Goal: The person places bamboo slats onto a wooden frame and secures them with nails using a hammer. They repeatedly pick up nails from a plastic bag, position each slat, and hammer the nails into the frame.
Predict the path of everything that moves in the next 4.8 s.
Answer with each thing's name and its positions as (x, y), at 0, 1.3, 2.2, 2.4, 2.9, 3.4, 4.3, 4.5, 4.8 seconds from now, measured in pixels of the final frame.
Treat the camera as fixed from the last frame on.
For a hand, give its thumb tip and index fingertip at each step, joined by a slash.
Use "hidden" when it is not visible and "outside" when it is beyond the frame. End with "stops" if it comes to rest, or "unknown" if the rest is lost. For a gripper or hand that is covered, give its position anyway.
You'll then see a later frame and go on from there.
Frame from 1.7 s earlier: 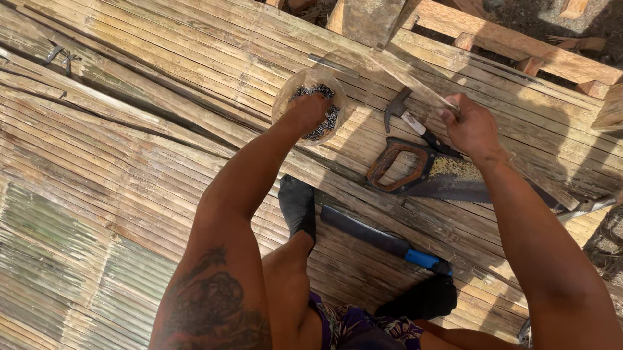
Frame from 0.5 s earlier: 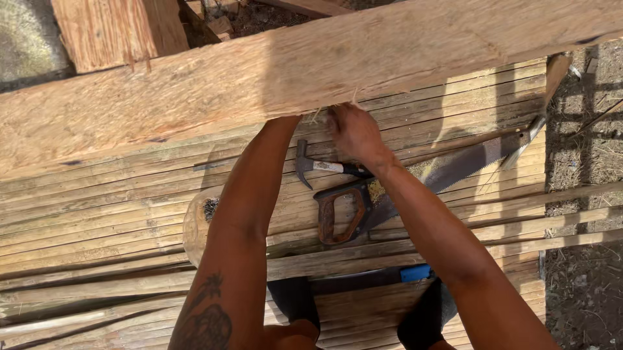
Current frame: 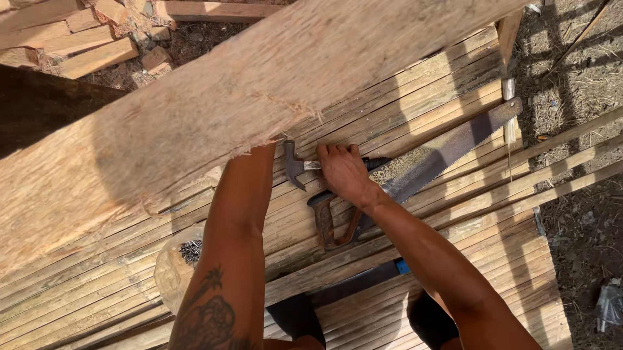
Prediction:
claw hammer with black grip: (323, 164) (418, 107) (413, 107) (412, 107) (415, 68) (424, 121) (413, 54) (435, 67) (436, 60)
left hand: (279, 61)/(273, 60) (288, 60)/(283, 55) (290, 52)/(283, 43) (292, 53)/(284, 44) (299, 86)/(288, 70) (350, 30)/(337, 12) (352, 52)/(338, 31) (351, 51)/(337, 29) (351, 56)/(339, 34)
right hand: (326, 162)/(325, 150) (412, 65)/(420, 57) (401, 76)/(406, 68) (403, 80)/(407, 73) (408, 66)/(410, 70) (414, 102)/(410, 96) (411, 58)/(415, 64) (418, 52)/(422, 55) (419, 47)/(421, 47)

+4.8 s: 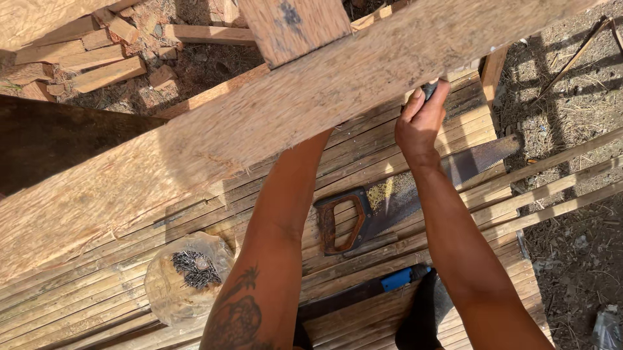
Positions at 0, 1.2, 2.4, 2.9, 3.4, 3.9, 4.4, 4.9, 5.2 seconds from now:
claw hammer with black grip: (429, 88) (279, 168) (377, 99) (356, 77) (388, 75) (351, 96) (344, 109) (340, 107) (309, 105)
left hand: (349, 84)/(338, 64) (249, 219)/(244, 208) (320, 69)/(319, 61) (307, 99)/(304, 87) (311, 104)/(304, 88) (280, 179)/(280, 184) (269, 186)/(269, 181) (251, 78)/(251, 82) (262, 77)/(261, 79)
right hand: (410, 78)/(413, 77) (291, 189)/(299, 182) (372, 104)/(374, 98) (357, 94)/(365, 95) (371, 79)/(378, 81) (352, 120)/(359, 124) (343, 127)/(351, 131) (339, 129)/(346, 135) (314, 125)/(322, 131)

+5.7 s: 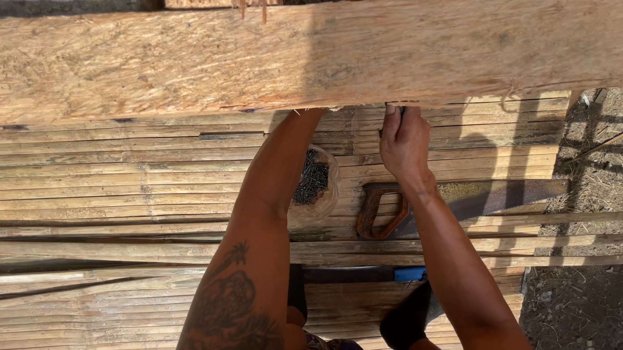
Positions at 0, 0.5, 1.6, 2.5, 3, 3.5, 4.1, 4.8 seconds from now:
claw hammer with black grip: (397, 109) (382, 89) (368, 110) (372, 106) (320, 90) (320, 75) (307, 58) (333, 91)
left hand: (345, 58)/(342, 56) (333, 86)/(330, 82) (300, 164)/(303, 155) (304, 56)/(296, 62) (289, 64)/(282, 73) (295, 73)/(280, 75) (264, 116)/(269, 95) (257, 114)/(254, 104)
right hand: (385, 102)/(386, 115) (386, 99)/(391, 101) (368, 131)/(375, 134) (368, 129)/(373, 136) (327, 103)/(327, 95) (324, 89)/(325, 81) (316, 92)/(318, 92) (346, 111)/(354, 107)

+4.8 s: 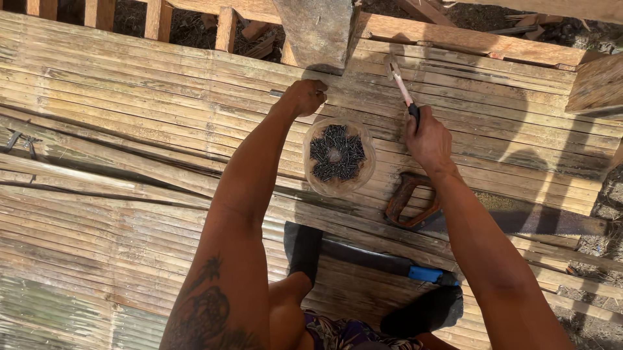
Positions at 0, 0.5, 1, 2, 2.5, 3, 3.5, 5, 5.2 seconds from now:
claw hammer with black grip: (406, 95) (399, 155) (399, 155) (399, 155) (399, 155) (419, 153) (440, 151) (551, 167) (551, 167)
hand saw: (487, 213) (487, 213) (487, 213) (487, 213) (487, 213) (487, 213) (487, 213) (544, 248) (602, 225)
long bamboo slat: (297, 199) (297, 199) (287, 178) (254, 153) (234, 112) (301, 114) (368, 94) (397, 88) (388, 77)
left hand: (326, 97)/(325, 87) (271, 137)/(269, 132) (292, 176)/(299, 161) (261, 186)/(243, 157) (216, 112)/(224, 92) (313, 123)/(328, 115) (448, 120)/(449, 116) (568, 140)/(599, 129) (556, 139)/(577, 122)
right hand: (411, 118)/(421, 116) (316, 177)/(318, 172) (298, 186)/(298, 179) (342, 214)/(352, 201) (386, 191)/(396, 153) (379, 148)/(380, 120) (455, 168)/(463, 172) (507, 323)/(513, 324) (567, 292)/(569, 293)

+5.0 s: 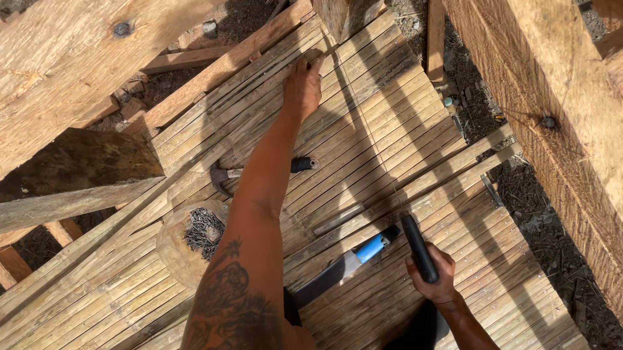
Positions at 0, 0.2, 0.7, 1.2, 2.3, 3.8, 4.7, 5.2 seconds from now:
hand saw: (382, 165) (382, 118) (360, 65) (353, 54) (356, 65) (346, 90) (252, 148) (197, 187)
clear plastic tub of nails: (198, 240) (198, 240) (198, 240) (198, 240) (198, 240) (198, 240) (198, 240) (203, 270)
long bamboo slat: (180, 173) (172, 170) (162, 169) (158, 171) (160, 169) (175, 171) (114, 246) (65, 283)
left hand: (319, 75)/(322, 49) (318, 78)/(314, 54) (315, 71)/(329, 45) (317, 74)/(329, 43) (322, 68)/(311, 58) (309, 73)/(302, 74) (162, 222)/(162, 224) (153, 275)/(169, 246)
right hand: (409, 254)/(412, 251) (408, 194)/(410, 193) (396, 124)/(400, 121) (390, 117)/(390, 114) (393, 136)/(403, 116) (377, 153)/(379, 152) (284, 217)/(298, 219) (216, 254)/(225, 253)

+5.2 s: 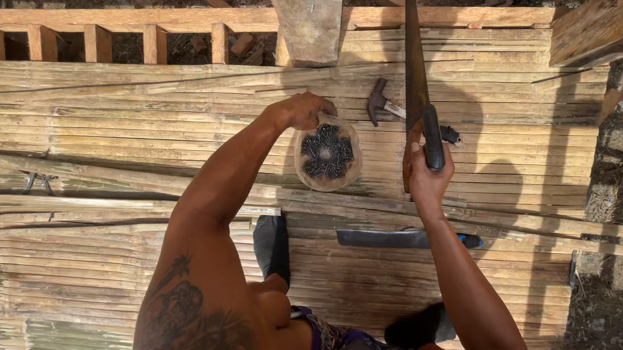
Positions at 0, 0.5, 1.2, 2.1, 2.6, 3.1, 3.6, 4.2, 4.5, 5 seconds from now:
hand saw: (417, 83) (395, 78) (400, 91) (359, 98) (353, 113) (355, 98) (357, 101) (356, 82) (356, 77) (354, 111)
clear plastic tub of nails: (327, 154) (273, 156) stops
long bamboo slat: (253, 76) (231, 67) (235, 69) (246, 65) (260, 56) (264, 56) (265, 56) (263, 52) stops
left hand: (316, 125)/(339, 113) (264, 82)/(259, 58) (265, 80)/(257, 61) (294, 68)/(282, 61) (310, 61)/(296, 60) (309, 62)/(294, 65) (313, 61)/(294, 67) (311, 58)/(296, 63) stops
right hand: (416, 143)/(420, 147) (387, 143)/(392, 153) (379, 164)/(383, 175) (349, 175)/(356, 180) (348, 185)/(350, 185) (353, 166)/(353, 170) (357, 155)/(357, 148) (355, 138)/(353, 141) (353, 132)/(353, 136) (353, 160)/(356, 149)

